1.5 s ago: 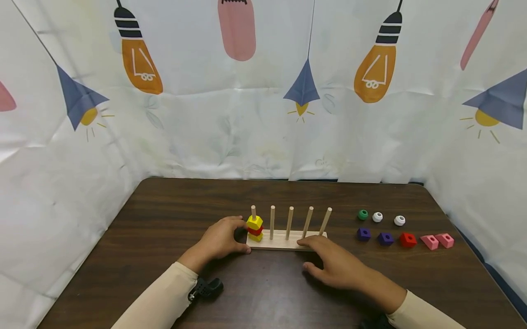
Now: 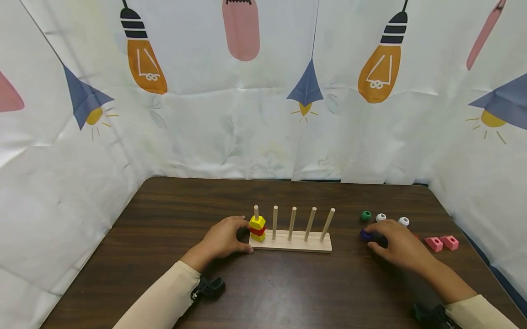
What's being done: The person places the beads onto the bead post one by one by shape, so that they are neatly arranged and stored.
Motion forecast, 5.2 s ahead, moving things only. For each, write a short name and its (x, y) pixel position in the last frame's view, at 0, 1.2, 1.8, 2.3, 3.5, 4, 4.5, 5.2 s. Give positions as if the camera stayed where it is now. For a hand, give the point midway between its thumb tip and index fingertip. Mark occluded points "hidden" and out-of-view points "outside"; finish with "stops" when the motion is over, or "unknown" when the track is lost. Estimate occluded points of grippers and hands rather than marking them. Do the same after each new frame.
purple cube bead: (366, 235) (348, 215) (339, 200) (327, 197) (283, 202) (277, 204) (274, 207) (274, 215)
right hand: (362, 241) (346, 219) (336, 205) (324, 201) (279, 206) (272, 208) stops

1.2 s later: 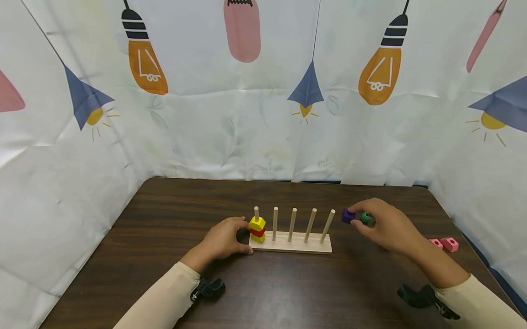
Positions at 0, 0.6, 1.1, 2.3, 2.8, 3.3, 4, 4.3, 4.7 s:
purple cube bead: (348, 217) (339, 201) (328, 198) (284, 204) (277, 205) (275, 208) (274, 216) (275, 221) (273, 230)
right hand: (346, 220) (336, 206) (324, 202) (279, 207) (272, 209) (268, 211) (269, 209) (274, 210) (275, 218)

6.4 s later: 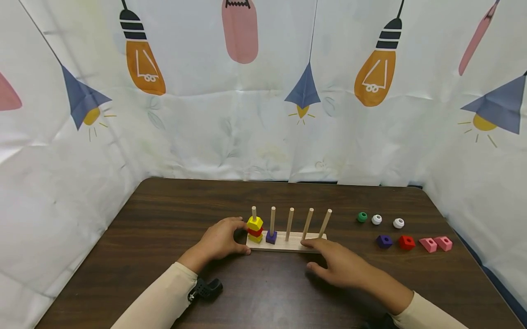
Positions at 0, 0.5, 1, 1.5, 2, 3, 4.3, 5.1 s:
purple cube bead: (385, 241) (385, 241) (385, 241) (383, 241) (370, 240) (345, 217) (319, 201) (296, 204)
right hand: (297, 256) (335, 250) (370, 242) (378, 244) (363, 243) (341, 218) (313, 201) (288, 206)

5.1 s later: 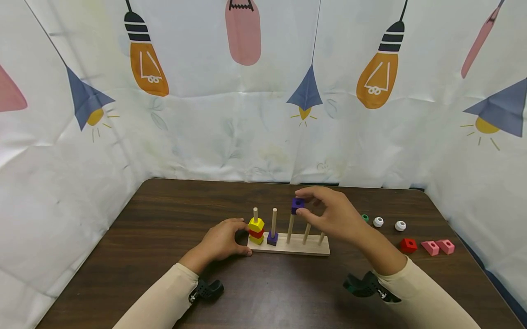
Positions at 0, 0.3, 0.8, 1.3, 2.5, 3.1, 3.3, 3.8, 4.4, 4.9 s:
purple cube bead: (298, 206) (290, 206) (280, 205) (275, 210) (273, 216) (272, 230) (273, 234) stops
right hand: (290, 207) (281, 206) (270, 207) (267, 212) (264, 213) (274, 215) (273, 219) (272, 225) (287, 246) (316, 254)

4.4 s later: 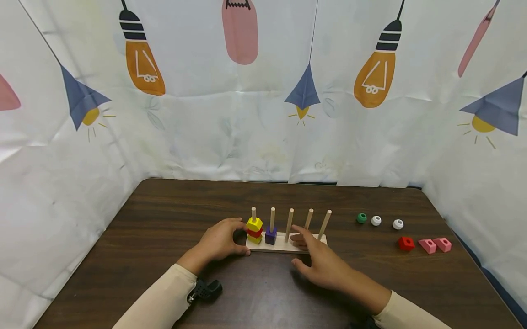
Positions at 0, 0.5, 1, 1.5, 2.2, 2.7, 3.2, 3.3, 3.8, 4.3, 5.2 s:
red cube bead: (406, 244) (406, 244) (406, 244) (406, 244) (405, 243) (395, 243) (373, 240) (370, 238) (359, 228) (352, 218) (338, 203)
right hand: (285, 245) (314, 253) (354, 245) (388, 239) (398, 245) (389, 247) (367, 245) (364, 243) (353, 233) (347, 223) (331, 210)

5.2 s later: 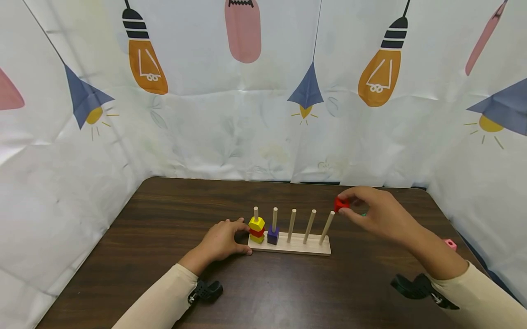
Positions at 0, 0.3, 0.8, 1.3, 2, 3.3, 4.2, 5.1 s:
red cube bead: (341, 204) (337, 201) (320, 202) (303, 202) (284, 203) (274, 216) (273, 226) (273, 227)
right hand: (334, 210) (328, 207) (311, 205) (293, 205) (273, 206) (263, 211) (274, 215) (289, 250)

